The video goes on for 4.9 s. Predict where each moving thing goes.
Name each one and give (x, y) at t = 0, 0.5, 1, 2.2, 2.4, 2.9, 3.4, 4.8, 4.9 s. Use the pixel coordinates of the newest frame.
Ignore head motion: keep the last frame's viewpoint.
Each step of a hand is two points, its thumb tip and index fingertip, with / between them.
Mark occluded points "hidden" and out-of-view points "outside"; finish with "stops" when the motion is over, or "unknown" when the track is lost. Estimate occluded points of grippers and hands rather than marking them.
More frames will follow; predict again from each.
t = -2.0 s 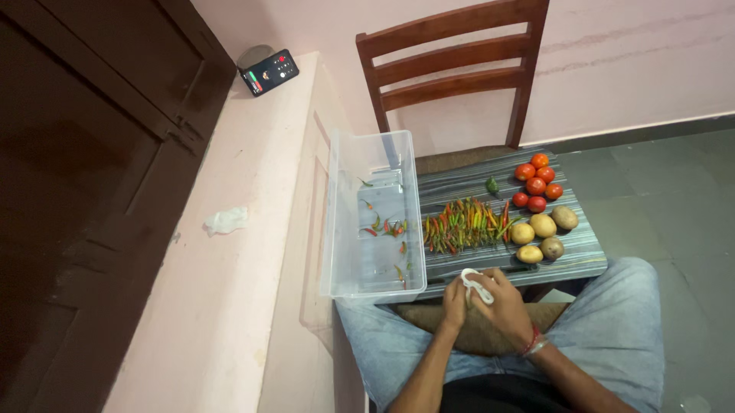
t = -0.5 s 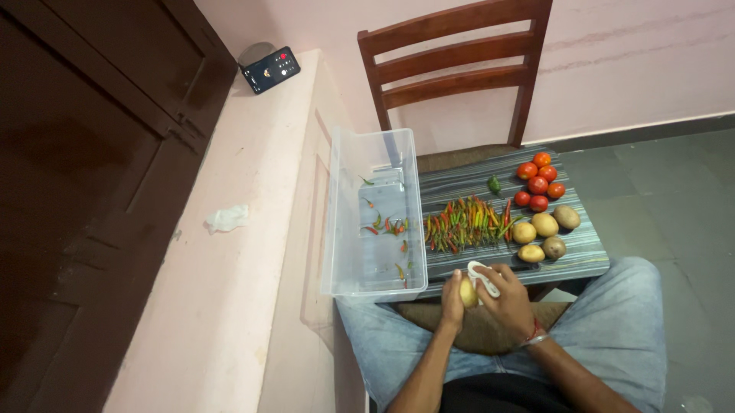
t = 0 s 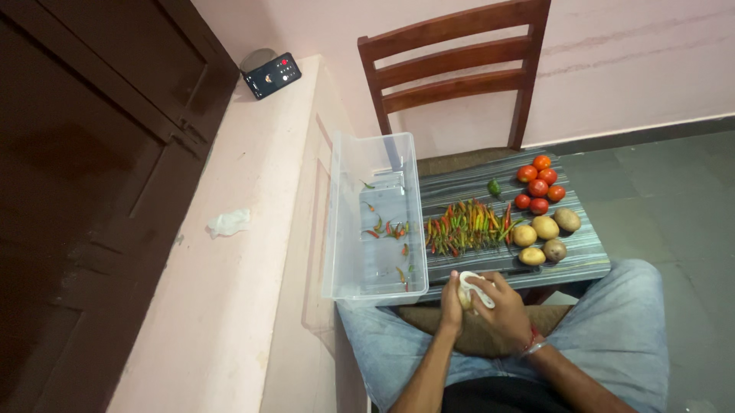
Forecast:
yellow potato: (465, 296) (465, 286) (462, 285) (456, 284) (466, 286) (470, 286) (474, 287) (465, 290) (467, 290)
white wiping cloth: (475, 288) (470, 296) (471, 299) (478, 304) (483, 300) (482, 292) (476, 299) (486, 288) (489, 286)
left hand: (451, 274)/(474, 281) (449, 273)/(472, 280) (455, 276)/(464, 273) (440, 273)/(459, 273) (451, 273)/(469, 271) (461, 276)/(482, 280) (461, 273)/(484, 278) (447, 275)/(479, 287) (446, 277)/(478, 291)
right hand: (473, 296)/(468, 278) (466, 304)/(463, 289) (467, 308)/(464, 291) (473, 310)/(469, 294) (477, 306)/(474, 291) (477, 298)/(477, 280) (471, 306)/(469, 290) (480, 294)/(480, 277) (484, 290)/(484, 274)

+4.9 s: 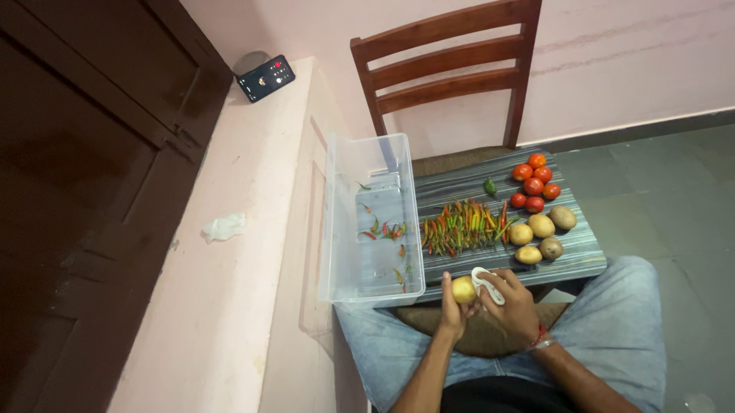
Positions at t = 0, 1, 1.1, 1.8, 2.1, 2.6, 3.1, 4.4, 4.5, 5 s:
white wiping cloth: (486, 285) (476, 299) (467, 305) (486, 288) (484, 289) (484, 288) (485, 288) (482, 294) stops
right hand: (481, 288)/(481, 273) (469, 309)/(467, 291) (463, 314)/(460, 299) (480, 296)/(479, 279) (480, 295)/(479, 279) (481, 295)/(479, 277) (481, 294)/(480, 277) (477, 300)/(477, 283) stops

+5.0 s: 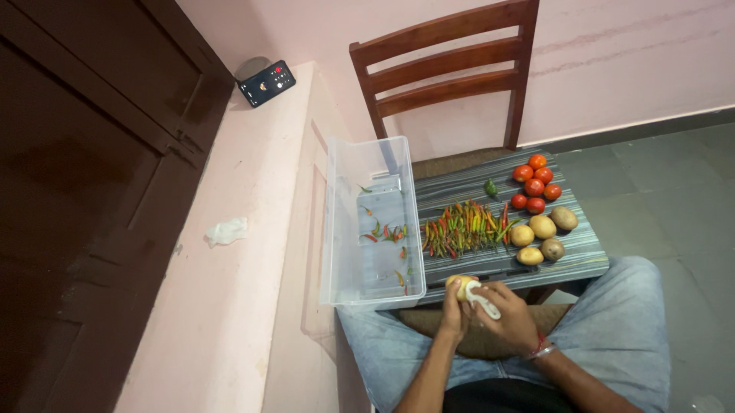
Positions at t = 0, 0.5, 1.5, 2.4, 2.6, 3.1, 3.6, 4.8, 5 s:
yellow potato: (461, 286) (470, 292) (474, 295) (471, 294) (470, 294) (461, 291) (457, 290) stops
white wiping cloth: (480, 298) (492, 289) (490, 286) (476, 302) (485, 290) (480, 296) (478, 299) (475, 309) (482, 297)
left hand: (455, 281)/(471, 280) (451, 277)/(483, 289) (464, 282)/(484, 286) (455, 279)/(480, 285) (455, 280)/(480, 290) (442, 281)/(472, 285) (436, 280)/(464, 281) stops
right hand: (476, 306)/(475, 290) (486, 295)/(486, 279) (486, 291)/(485, 275) (471, 310)/(469, 293) (481, 296)/(479, 280) (475, 303)/(473, 286) (474, 307)/(472, 290) (470, 319)/(466, 301) (478, 303)/(478, 286)

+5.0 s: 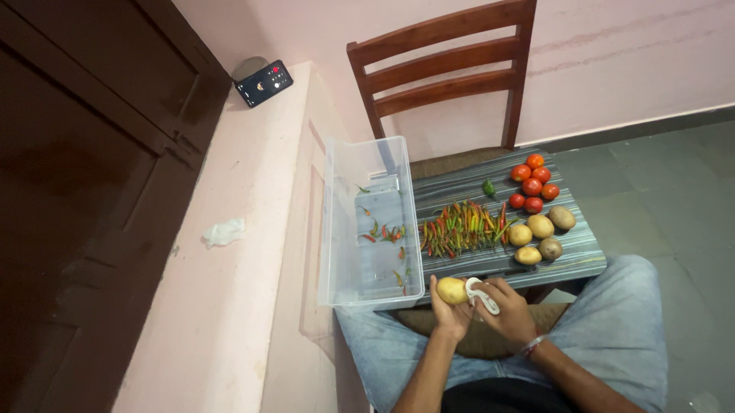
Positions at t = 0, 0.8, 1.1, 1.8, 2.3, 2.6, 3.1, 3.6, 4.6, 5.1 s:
yellow potato: (452, 290) (451, 291) (456, 291) (470, 293) (470, 297) (472, 297) (471, 300) (474, 300) (475, 299) (471, 293)
white wiping cloth: (480, 295) (474, 306) (478, 300) (487, 291) (484, 293) (492, 288) (487, 293) (488, 290) (490, 290) (494, 287)
left hand: (430, 278)/(460, 280) (429, 277)/(462, 282) (435, 276)/(466, 282) (462, 280)/(477, 280) (465, 282)/(479, 281) (464, 285)/(475, 278) (469, 283)/(477, 277) (473, 286)/(473, 273) (469, 283)/(480, 282) (459, 280)/(476, 280)
right hand: (476, 301)/(476, 284) (468, 315)/(466, 298) (472, 308)/(471, 291) (481, 297)/(482, 281) (478, 296)/(478, 282) (487, 288)/(489, 275) (480, 293)/(482, 280) (482, 295)/(483, 279) (484, 295)/(484, 280) (488, 287)/(491, 273)

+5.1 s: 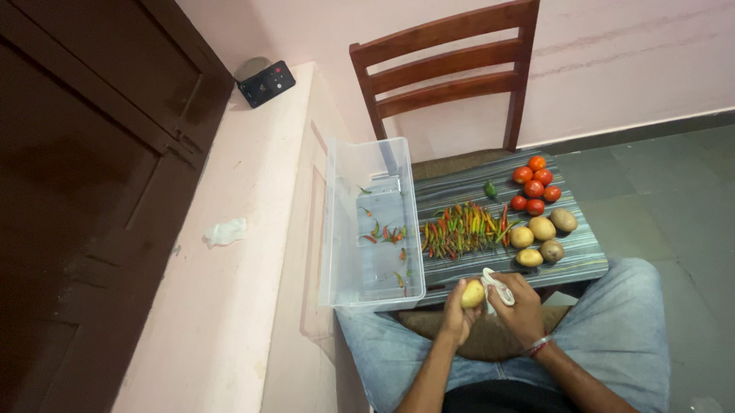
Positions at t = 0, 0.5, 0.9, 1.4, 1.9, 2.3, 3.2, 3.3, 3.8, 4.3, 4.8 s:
yellow potato: (472, 294) (477, 292) (473, 289) (459, 283) (478, 293) (476, 290) (481, 293) (481, 294) (477, 296) (479, 303) (477, 303)
white wiping cloth: (496, 288) (499, 289) (494, 288) (485, 298) (497, 290) (499, 288) (501, 289) (499, 290) stops
left hand: (460, 281)/(477, 281) (461, 281)/(483, 290) (460, 282)/(474, 277) (438, 279)/(468, 276) (474, 285)/(482, 281) (466, 284)/(476, 282) (476, 285)/(484, 279) (483, 288)/(485, 280) (470, 282)/(482, 284) stops
right hand: (490, 288)/(493, 274) (491, 291)/(494, 278) (486, 291)/(488, 276) (479, 299)/(481, 285) (490, 292)/(493, 279) (492, 287)/(496, 274) (493, 290)/(497, 276) (492, 291)/(496, 278) (489, 292)/(491, 279) stops

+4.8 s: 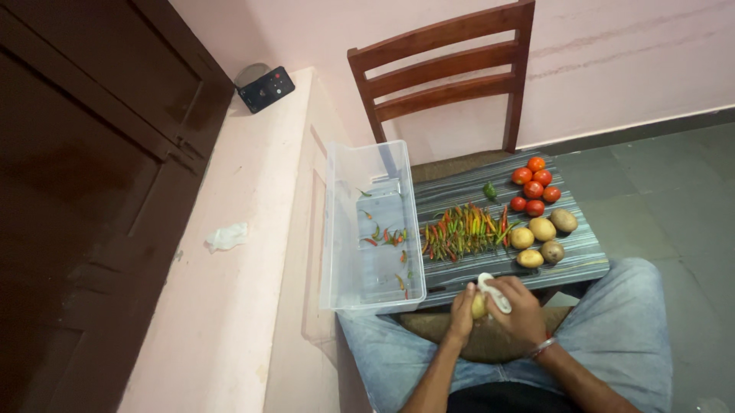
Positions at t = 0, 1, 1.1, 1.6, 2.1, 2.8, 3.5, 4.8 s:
white wiping cloth: (493, 291) (488, 293) (495, 290) (480, 302) (476, 307) (482, 300) (495, 290) (494, 295)
right hand: (486, 296)/(488, 280) (484, 298)/(485, 282) (489, 293)/(491, 277) (475, 310)/(474, 292) (471, 319)/(470, 296) (479, 312)/(477, 289) (494, 299)/(490, 277) (492, 299)/(491, 283)

